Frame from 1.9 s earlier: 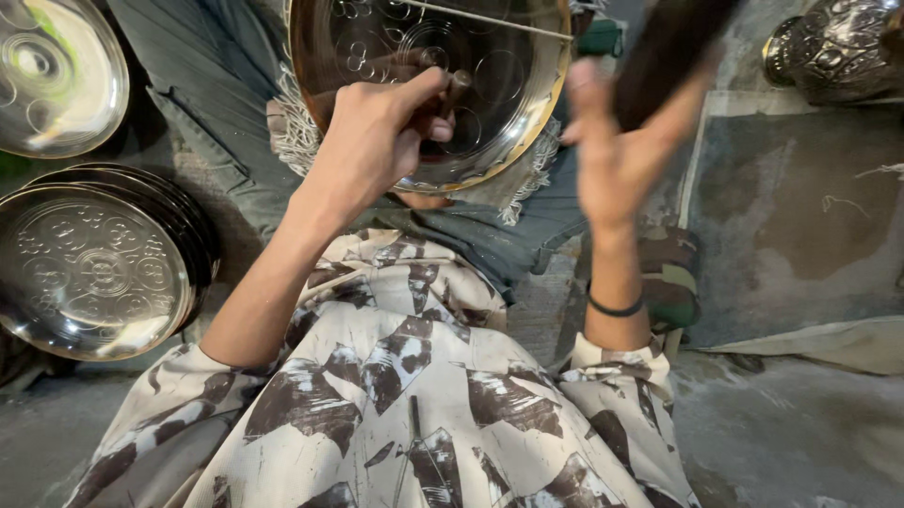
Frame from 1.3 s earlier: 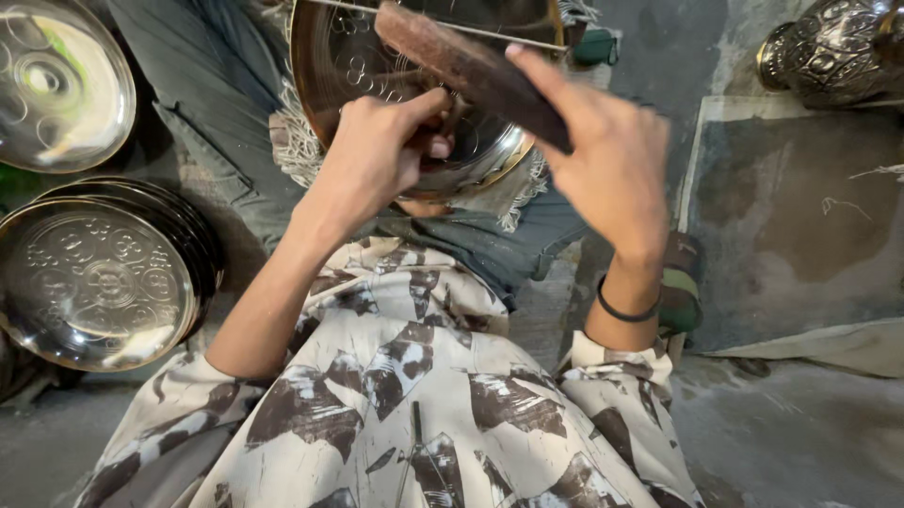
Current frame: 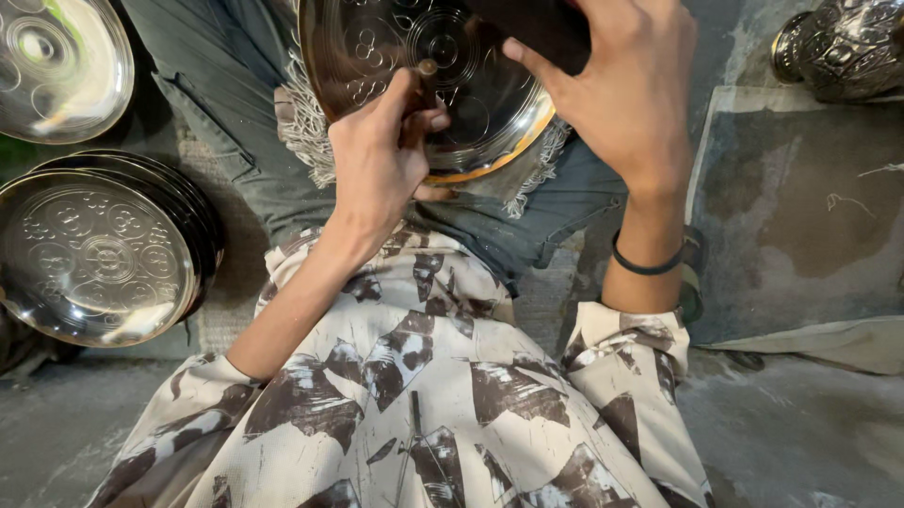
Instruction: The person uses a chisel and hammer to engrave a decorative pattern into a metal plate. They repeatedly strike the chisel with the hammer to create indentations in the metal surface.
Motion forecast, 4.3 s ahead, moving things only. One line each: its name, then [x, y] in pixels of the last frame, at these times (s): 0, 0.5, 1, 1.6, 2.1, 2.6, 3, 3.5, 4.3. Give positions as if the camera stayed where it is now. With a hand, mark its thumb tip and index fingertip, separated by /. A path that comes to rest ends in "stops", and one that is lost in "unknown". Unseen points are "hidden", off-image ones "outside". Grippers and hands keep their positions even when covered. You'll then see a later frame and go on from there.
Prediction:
small metal chisel: [425, 80] [417, 75] [426, 79] [462, 90] [479, 131] [438, 80] [417, 84] [411, 93] [415, 102]
dark wooden hammer stick: [534, 23] [504, 24] [473, 25] [580, 51] [517, 114] [612, 98] [552, 48] [499, 47] [417, 45]
left hand: [415, 112]/[422, 83] [418, 110]/[417, 90] [412, 119]/[421, 83] [417, 134]/[460, 78] [429, 146]/[480, 130] [444, 108]/[451, 66] [414, 121]/[411, 76] [417, 122]/[399, 77] [423, 114]/[425, 98]

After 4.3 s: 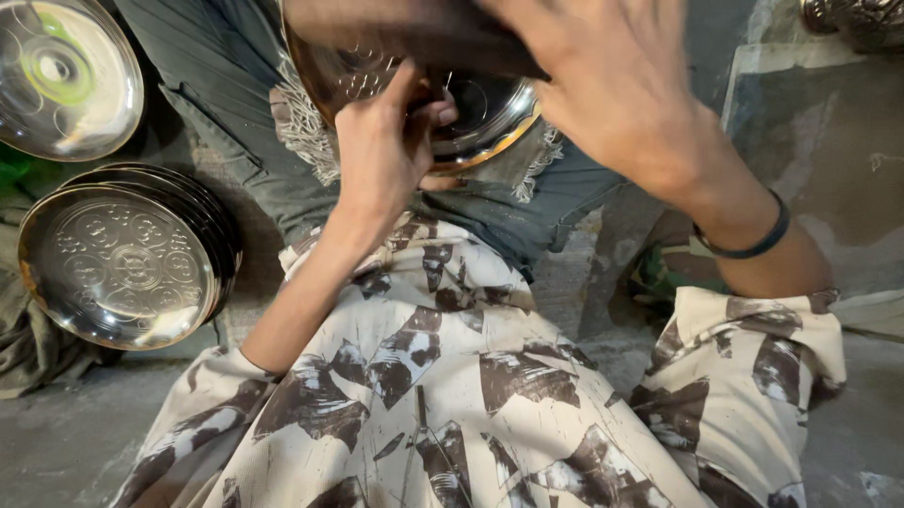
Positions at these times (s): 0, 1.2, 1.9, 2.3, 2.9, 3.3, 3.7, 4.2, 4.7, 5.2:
small metal chisel: [421, 90] [490, 115] [467, 79] [462, 77] [495, 111] [481, 88] [461, 63] [420, 70] [411, 68] [408, 68]
dark wooden hammer stick: [417, 31] [579, 79] [523, 53] [528, 77] [617, 107] [623, 47] [552, 11] [581, 19] outside [417, 2]
left hand: [430, 102]/[430, 85] [441, 118]/[476, 109] [441, 110]/[455, 83] [438, 105]/[455, 77] [440, 120]/[474, 105] [427, 117]/[479, 75] [431, 99]/[451, 68] [418, 107]/[417, 57] [413, 106]/[408, 63] [422, 97]/[406, 60]
right hand: [559, 63]/outside [557, 139]/[615, 92] [558, 112]/[567, 34] [563, 140]/[568, 57] [564, 154]/[644, 112] [567, 112]/[613, 40] [552, 85]/outside [538, 69]/outside [516, 6]/outside [533, 32]/outside

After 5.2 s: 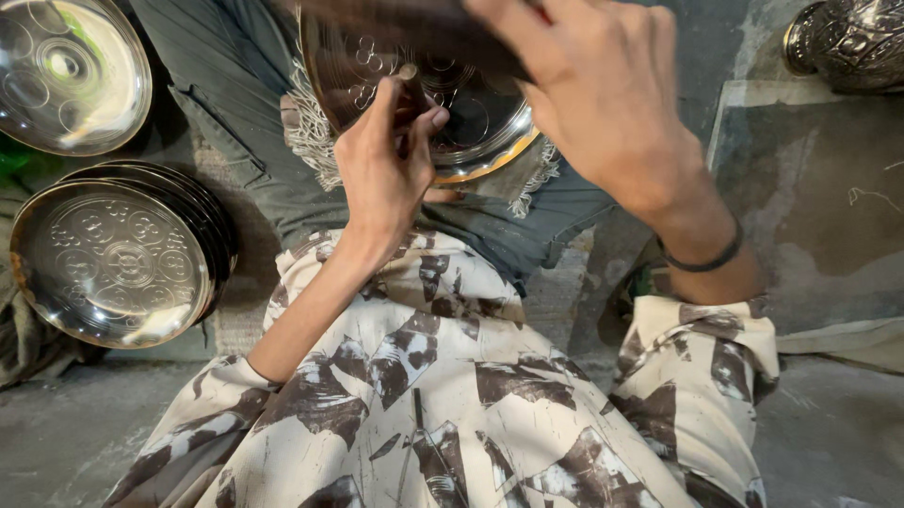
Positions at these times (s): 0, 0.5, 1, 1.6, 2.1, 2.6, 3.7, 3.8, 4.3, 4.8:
small metal chisel: [411, 85] [416, 99] [436, 94] [460, 92] [453, 96] [489, 118] [396, 102] [393, 97] [402, 97] [415, 73]
dark wooden hammer stick: [424, 23] [460, 61] [488, 59] [511, 82] [637, 93] [674, 133] [463, 58] [465, 55] [468, 59] [517, 57]
left hand: [423, 113]/[410, 77] [420, 116]/[425, 88] [431, 116]/[446, 89] [439, 114]/[462, 82] [448, 122]/[464, 83] [423, 134]/[479, 112] [406, 125]/[396, 80] [410, 121]/[394, 81] [415, 118]/[400, 97] [425, 97]/[420, 64]
right hand: [533, 57]/outside [582, 74]/outside [571, 111]/[529, 21] [555, 128]/[563, 57] [566, 147]/[615, 112] [587, 176]/[657, 130] [561, 77]/[509, 19] [556, 74]/[528, 21] [550, 78]/[539, 27] [567, 96]/[557, 26]

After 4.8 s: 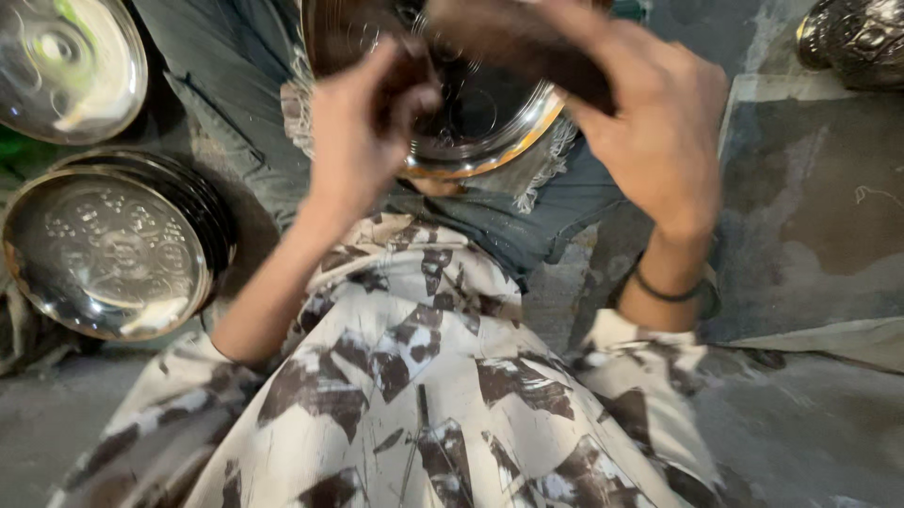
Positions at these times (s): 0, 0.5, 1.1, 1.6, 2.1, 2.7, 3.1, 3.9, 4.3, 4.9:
small metal chisel: [418, 62] [495, 117] [497, 143] [496, 124] [498, 128] [464, 86] [437, 69] [408, 72] [405, 73] [422, 75]
dark wooden hammer stick: [523, 48] [650, 163] [659, 180] [621, 156] [584, 150] [534, 69] [565, 19] [581, 18] [516, 39] [522, 44]
left hand: [428, 88]/[423, 53] [446, 134]/[488, 115] [442, 146]/[483, 139] [444, 134]/[480, 118] [439, 128]/[475, 119] [424, 121]/[465, 75] [418, 109]/[430, 65] [420, 106]/[406, 73] [409, 103]/[404, 73] [421, 99]/[424, 60]
right hand: [572, 89]/[564, 16] [606, 134]/[634, 126] [593, 174]/[642, 157] [584, 160]/[629, 134] [594, 170]/[657, 142] [594, 115]/[591, 26] [578, 62]/[542, 3] [606, 46]/[605, 11] [582, 55]/[533, 10] [609, 84]/[602, 23]

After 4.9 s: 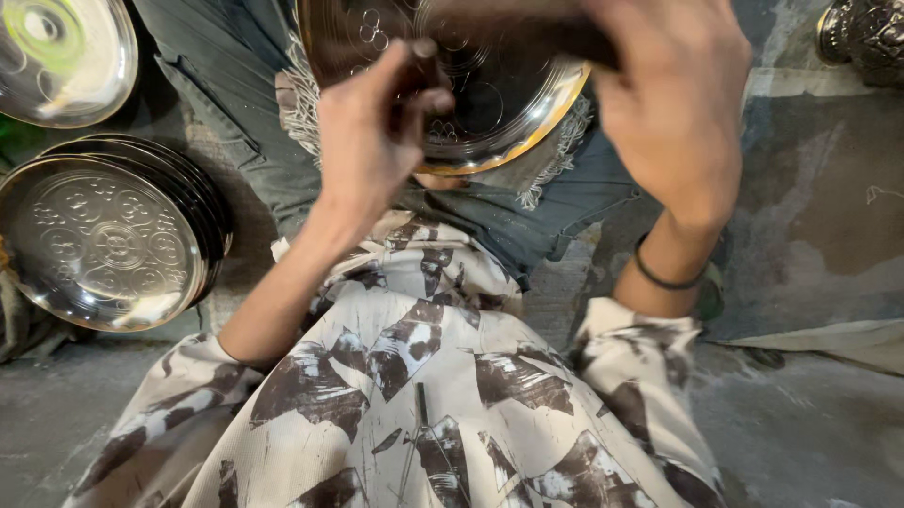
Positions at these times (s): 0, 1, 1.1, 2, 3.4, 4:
small metal chisel: [425, 62] [514, 98] [512, 100] [446, 52] [451, 56] outside
dark wooden hammer stick: [530, 31] [611, 119] [667, 98] [613, 17] [591, 17] [667, 93]
left hand: [423, 86]/[428, 47] [458, 110]/[502, 95] [455, 116]/[494, 100] [417, 100]/[445, 52] [432, 92]/[450, 57] outside
right hand: [619, 75]/[614, 10] [616, 141]/[659, 96] [621, 144]/[660, 89] [630, 69]/outside [593, 43]/outside [598, 128]/[639, 107]

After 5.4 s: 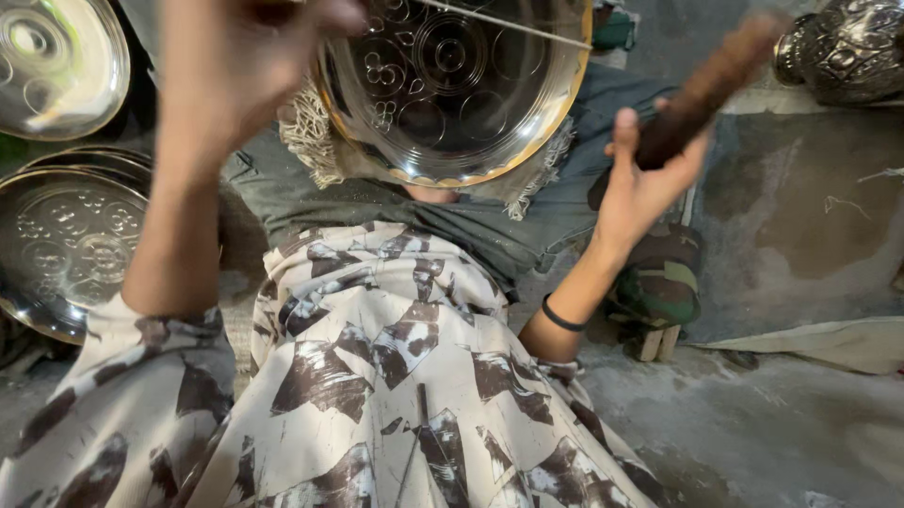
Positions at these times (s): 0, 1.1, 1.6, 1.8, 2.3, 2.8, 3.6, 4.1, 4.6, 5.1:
small metal chisel: hidden [497, 133] [483, 101] [469, 73] [423, 61] [412, 62] [495, 99] [502, 116] [489, 148] [480, 147]
dark wooden hammer stick: [692, 104] [637, 177] [558, 122] [579, 75] [589, 30] [629, 25] [654, 110] [593, 157] [567, 169] [556, 189]
left hand: [360, 31]/[371, 15] [453, 125]/[487, 121] [418, 120]/[485, 90] [416, 105]/[462, 67] [419, 94]/[415, 73] [419, 91]/[406, 77] [427, 117]/[487, 90] [441, 120]/[501, 121] [450, 145]/[481, 145] [450, 138]/[478, 147]
right hand: [621, 110]/[676, 94] [562, 191]/[624, 175] [583, 169]/[631, 113] [612, 118]/[664, 51] [608, 84]/[564, 14] [607, 41]/outside [591, 153]/[660, 96] [534, 196]/[598, 161] [504, 201]/[591, 175] [493, 204]/[573, 183]

